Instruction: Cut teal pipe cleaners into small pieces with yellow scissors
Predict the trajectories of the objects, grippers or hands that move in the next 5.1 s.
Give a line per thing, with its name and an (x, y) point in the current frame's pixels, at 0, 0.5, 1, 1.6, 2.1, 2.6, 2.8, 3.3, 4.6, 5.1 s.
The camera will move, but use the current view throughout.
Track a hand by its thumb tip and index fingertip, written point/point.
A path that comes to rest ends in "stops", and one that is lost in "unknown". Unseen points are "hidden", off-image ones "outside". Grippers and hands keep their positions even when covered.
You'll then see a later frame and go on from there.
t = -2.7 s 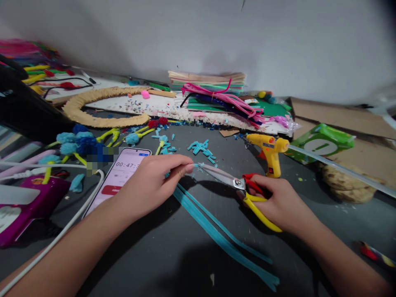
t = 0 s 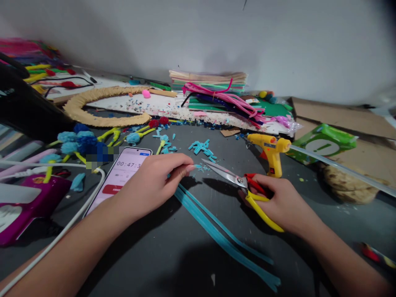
left hand: (191, 169)/(192, 172) (191, 168)/(192, 171) (192, 169)/(192, 171) (192, 169)/(192, 171) (192, 169)/(192, 171) (190, 169)/(190, 176) (190, 169)/(185, 180) (191, 170)/(188, 178) (192, 169)/(192, 173) (190, 168)/(191, 172)

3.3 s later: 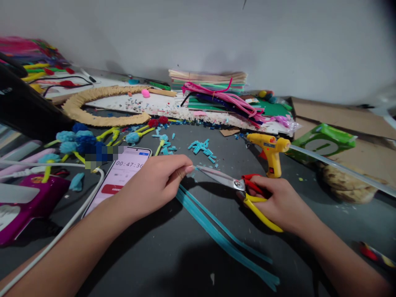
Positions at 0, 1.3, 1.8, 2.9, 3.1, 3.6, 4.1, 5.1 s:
yellow and red handled scissors: (240, 185) (241, 185) (242, 181) (255, 167) (258, 161) (258, 169) (250, 178) (244, 182)
left hand: (191, 169)/(188, 177) (191, 169)/(191, 173) (190, 168)/(190, 172) (202, 165)/(203, 161) (207, 162)/(212, 159) (206, 157)/(206, 157) (198, 155)/(198, 147) (190, 163)/(189, 163)
right hand: (252, 199)/(254, 199) (249, 197)/(251, 197) (250, 194)/(255, 196) (247, 180)/(265, 182) (243, 170)/(259, 175) (243, 174)/(256, 178) (238, 188)/(257, 186) (235, 196)/(254, 192)

